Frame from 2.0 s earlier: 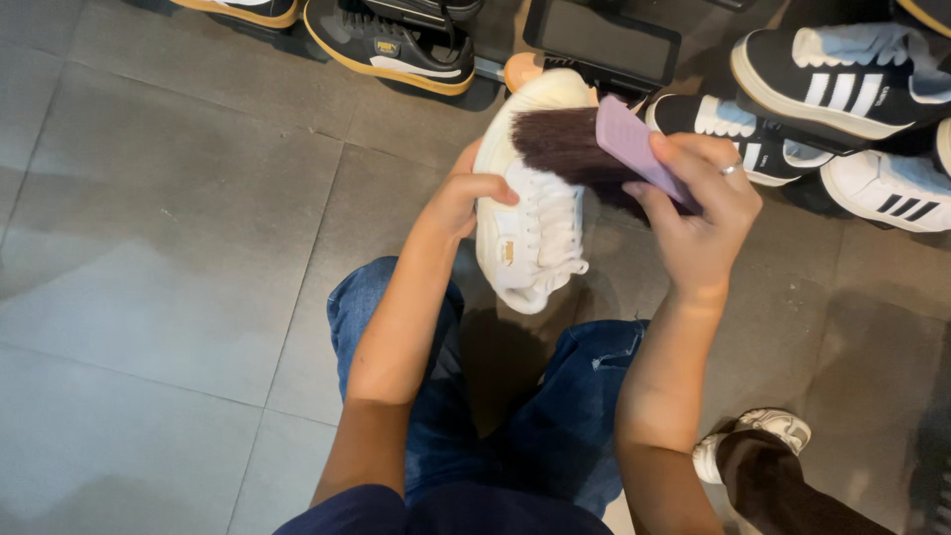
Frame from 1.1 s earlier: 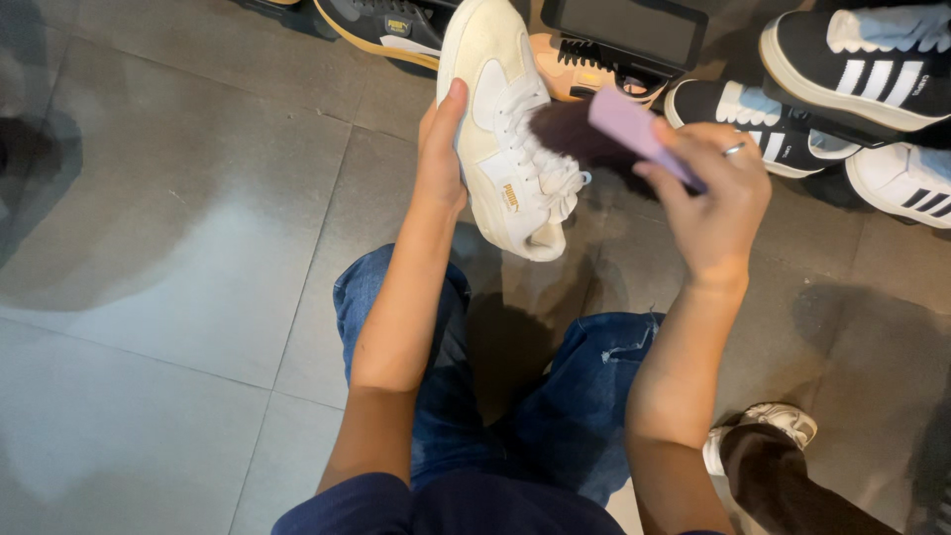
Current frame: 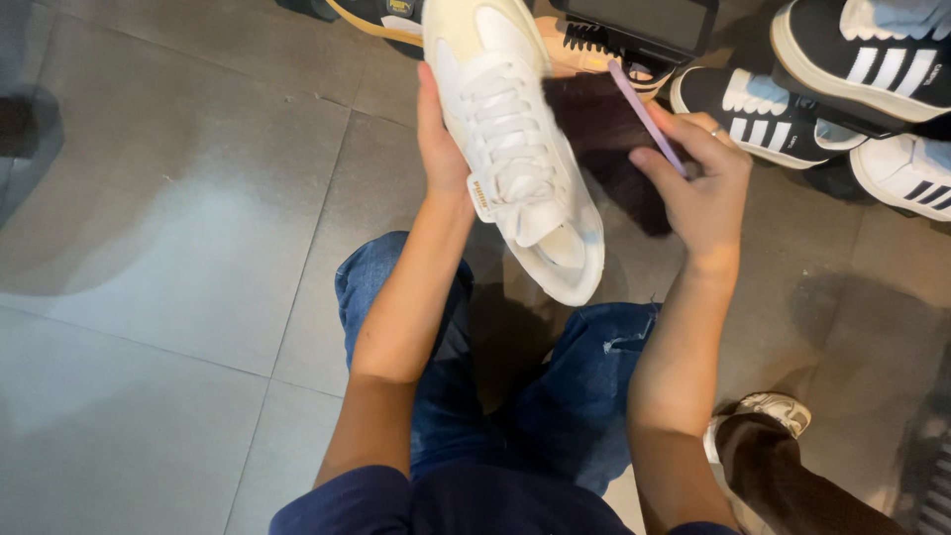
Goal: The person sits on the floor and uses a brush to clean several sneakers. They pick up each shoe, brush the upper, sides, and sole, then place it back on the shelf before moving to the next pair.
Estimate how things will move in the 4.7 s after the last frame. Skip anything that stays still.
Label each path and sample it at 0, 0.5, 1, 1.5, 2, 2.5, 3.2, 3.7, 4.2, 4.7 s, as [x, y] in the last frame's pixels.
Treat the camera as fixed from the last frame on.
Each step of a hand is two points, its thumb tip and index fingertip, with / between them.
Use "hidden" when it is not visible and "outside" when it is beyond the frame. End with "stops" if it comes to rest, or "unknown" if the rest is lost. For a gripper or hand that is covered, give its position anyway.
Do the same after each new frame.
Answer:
purple brush with dark bristles: [624, 137] [645, 132] [694, 116] [743, 113] [771, 75] [773, 65] [713, 97] [680, 100] [686, 122] [763, 141]
white and cream Puma sneaker: [513, 146] [472, 112] [469, 84] [626, 24] outside outside outside stops
peach Puma sneaker with black laces: [591, 53] [591, 53] [591, 53] [591, 53] [591, 53] [591, 53] [616, 58] [623, 59] [605, 94] [632, 108]
left hand: [427, 75]/[487, 42] [365, 84]/[408, 33] [352, 107]/[383, 50] outside outside outside [566, 78]/[531, 19] [569, 72]/[537, 20] [566, 85]/[530, 56] [549, 106]/[510, 55]
right hand: [634, 157]/[654, 114] [647, 161]/[672, 121] [722, 124]/[715, 111] [802, 117]/[759, 81] [812, 83]/[784, 47] [814, 69]/[785, 29] [749, 100]/[746, 102] [727, 98]/[717, 86] [728, 111]/[721, 122] [827, 147]/[795, 117]

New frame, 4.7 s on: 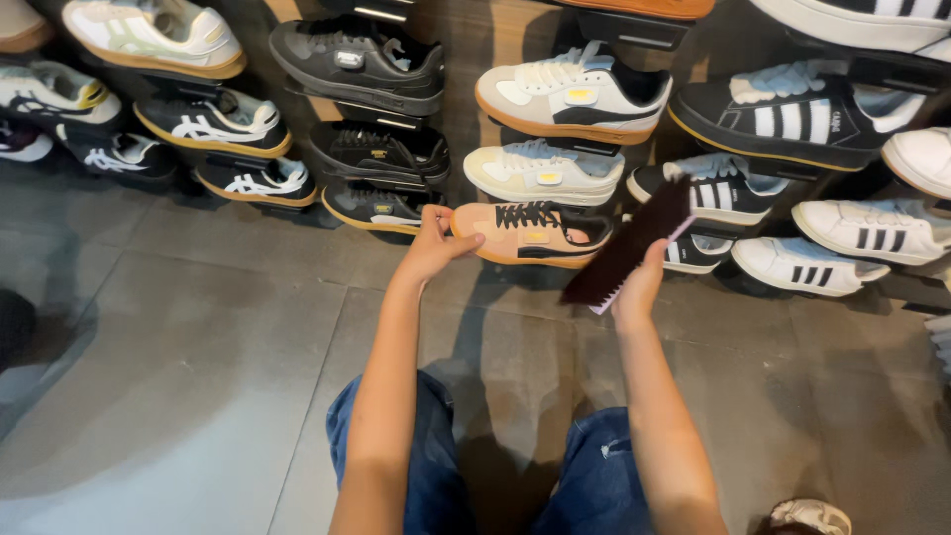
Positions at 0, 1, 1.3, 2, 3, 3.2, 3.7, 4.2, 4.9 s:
purple brush with dark bristles: [632, 247] [546, 216] [578, 209] [573, 203] [513, 264] [533, 243] [525, 270] [539, 273] [544, 255]
peach Puma sneaker with black laces: [532, 235] [475, 256] [487, 266] [487, 268] [439, 253] [435, 252] [418, 255] [411, 255] [413, 240]
left hand: [483, 246]/[454, 222] [436, 243]/[475, 233] [450, 245]/[479, 239] [442, 243]/[479, 235] [400, 243]/[438, 231] [396, 243]/[434, 229] [376, 250]/[431, 223] [363, 254]/[419, 225] [358, 270]/[392, 231]
right hand: [665, 241]/[648, 231] [558, 241]/[572, 199] [585, 229]/[612, 192] [581, 220]/[595, 191] [528, 267]/[526, 240] [543, 244]/[549, 218] [535, 278]/[535, 247] [549, 282]/[547, 250] [556, 280]/[562, 252]

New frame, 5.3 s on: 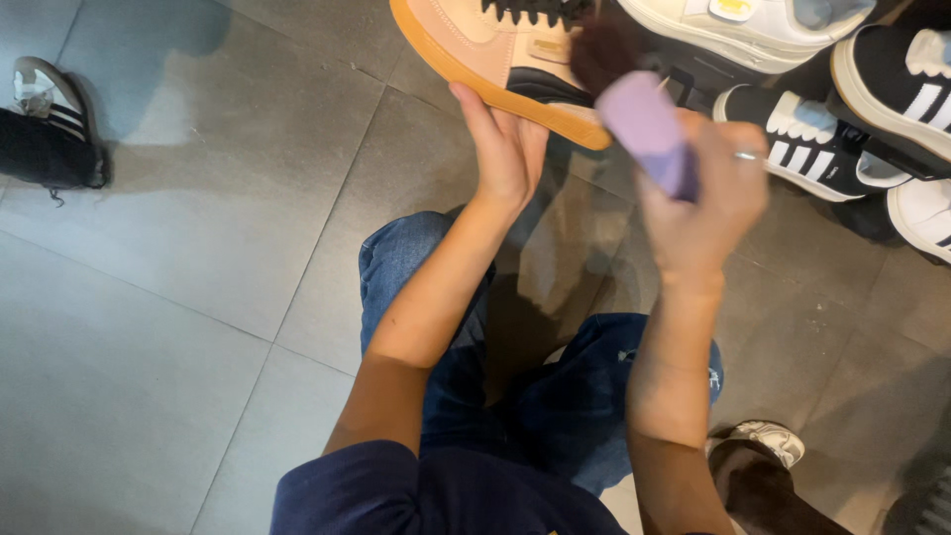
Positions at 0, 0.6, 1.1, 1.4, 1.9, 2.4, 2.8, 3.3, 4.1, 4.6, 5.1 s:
purple brush with dark bristles: [632, 111] [731, 111] [746, 128] [665, 153] [770, 105] [797, 101] [783, 104] [801, 117] [752, 130] [733, 131] [688, 114]
peach Puma sneaker with black laces: [513, 52] [562, 56] [503, 56] [615, 154] [615, 160] [616, 147] [615, 160] [619, 159] [608, 172] [611, 177] [590, 126]
left hand: [456, 99]/[512, 40] [546, 107]/[514, 52] [429, 65]/[480, 13] [565, 107]/[622, 115] [586, 116]/[624, 133] [569, 87]/[618, 112] [582, 96]/[634, 137] [587, 99]/[629, 150] [607, 86]/[628, 124] [592, 106]/[633, 135] [541, 73]/[607, 76]
right hand: [652, 159]/[674, 128] [689, 136]/[775, 121] [755, 177]/[801, 107] [679, 184]/[715, 124] [771, 130]/[845, 95] [794, 122]/[868, 96] [778, 140]/[856, 99] [791, 143]/[874, 108] [742, 178]/[826, 127] [737, 161]/[795, 107] [710, 158]/[750, 120]

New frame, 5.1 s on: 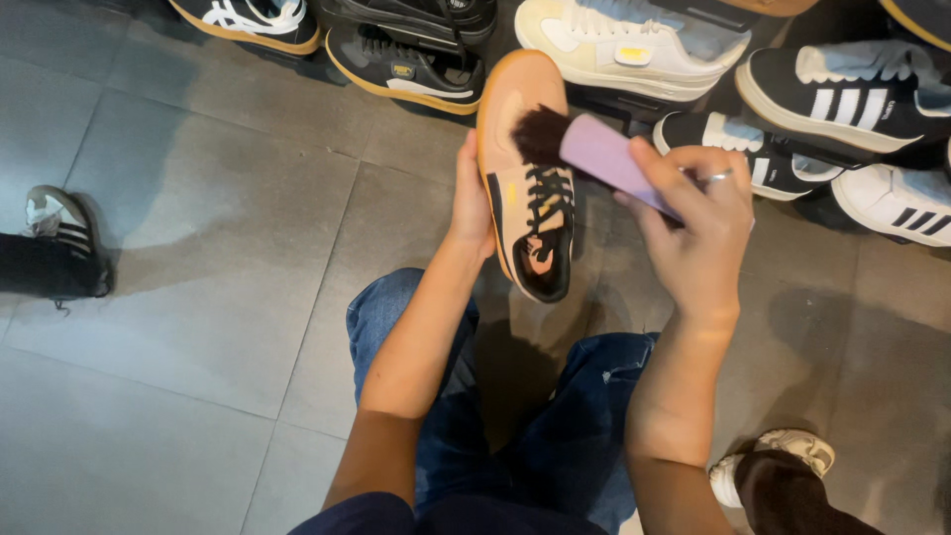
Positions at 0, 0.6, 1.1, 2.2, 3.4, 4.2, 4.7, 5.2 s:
purple brush with dark bristles: [594, 156] [682, 153] [622, 209] [634, 145] [682, 148] [590, 199] [566, 180] [672, 134]
peach Puma sneaker with black laces: [528, 175] [488, 152] [442, 143] [462, 129] [538, 135] [456, 125] [524, 140] [562, 185]
left hand: [476, 140]/[534, 132] [429, 137]/[506, 119] [386, 152]/[450, 115] [455, 159]/[432, 127] [554, 196]/[550, 184] [435, 136]/[422, 115] [488, 147]/[503, 137] [537, 175]/[549, 177]
right hand: [624, 188]/[641, 154] [700, 188]/[723, 144] [635, 241]/[636, 191] [639, 180]/[676, 140] [688, 183]/[718, 144] [611, 220]/[606, 181] [599, 200]/[605, 171] [685, 171]/[724, 133]

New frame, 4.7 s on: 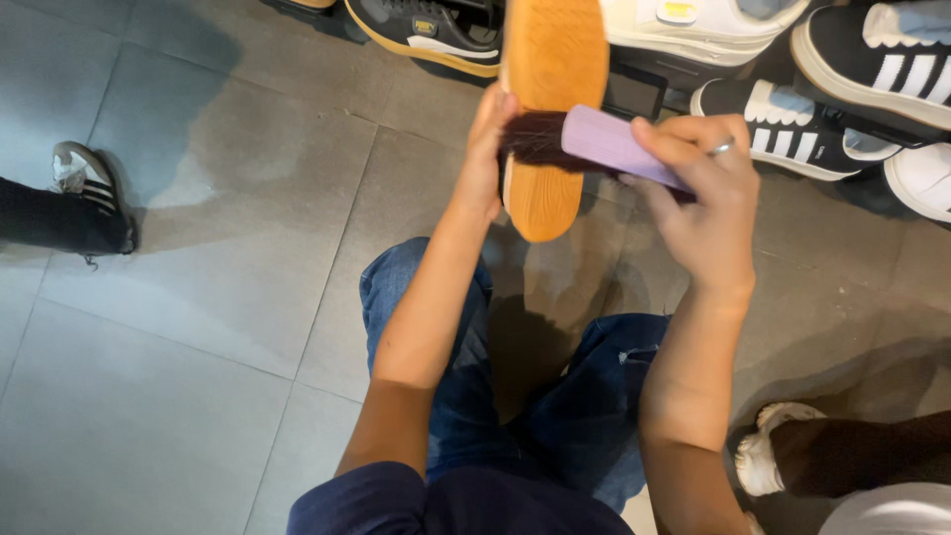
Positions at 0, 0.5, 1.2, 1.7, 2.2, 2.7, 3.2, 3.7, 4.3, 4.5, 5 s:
purple brush with dark bristles: [594, 146] [717, 97] [769, 109] [804, 89] [637, 130] [601, 155] [650, 135] [699, 143] [696, 156] [688, 142] [691, 113]
peach Puma sneaker with black laces: [551, 101] [627, 151] [645, 153] [634, 127] [601, 108] [465, 66] [495, 83] [599, 121] [620, 151] [623, 114] [636, 45]
left hand: [512, 108]/[529, 98] [563, 140]/[575, 143] [562, 144]/[574, 139] [558, 155]/[551, 115] [569, 140]/[547, 101] [461, 92]/[447, 87] [483, 117]/[477, 66] [552, 139]/[501, 51] [572, 152]/[556, 92] [565, 124]/[545, 61] [578, 90]/[556, 24]
right hand: [629, 169]/[638, 137] [727, 140]/[777, 97] [755, 152]/[825, 107] [786, 131]/[864, 91] [639, 163]/[682, 110] [609, 194]/[624, 136] [679, 120]/[614, 117] [746, 142]/[710, 117] [731, 132]/[697, 138] [744, 128]/[700, 110] [741, 101]/[703, 83]

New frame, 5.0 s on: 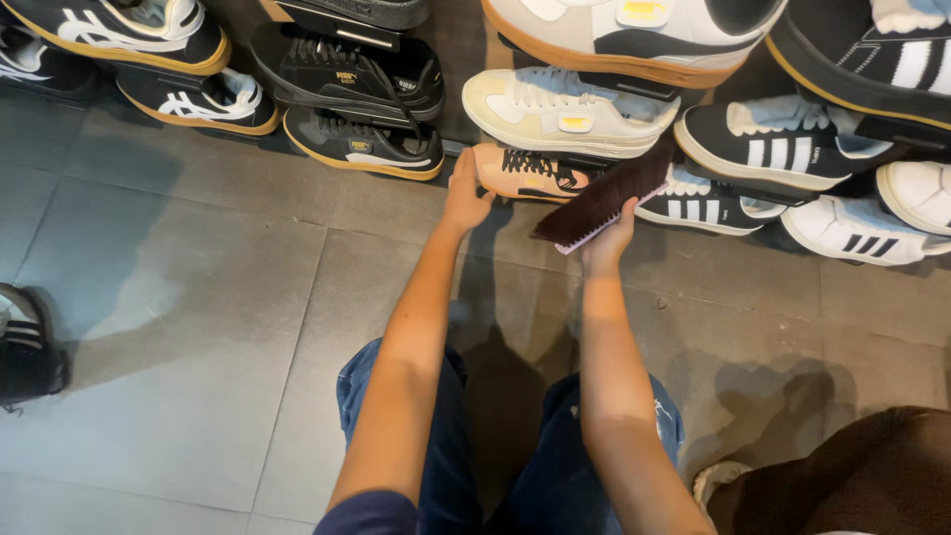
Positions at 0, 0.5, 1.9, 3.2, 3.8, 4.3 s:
purple brush with dark bristles: [606, 202] [600, 195] [417, 180] [414, 218] [400, 202] [356, 170]
peach Puma sneaker with black laces: [535, 175] [536, 162] [390, 153] stops
black Puma sneaker with white stripe and gum sole: [363, 146] [363, 146] [363, 146] [353, 189] [294, 135] [277, 190]
left hand: [504, 194]/[475, 142] [508, 202]/[480, 141] [269, 151]/[247, 128] [281, 203]/[260, 165] [126, 189]/[171, 133] [192, 186]/[221, 172]
right hand: [645, 190]/[611, 176] [634, 179]/[629, 192] [441, 175]/[459, 169] [433, 210]/[457, 214] [414, 247]/[417, 170] [351, 205]/[392, 157]

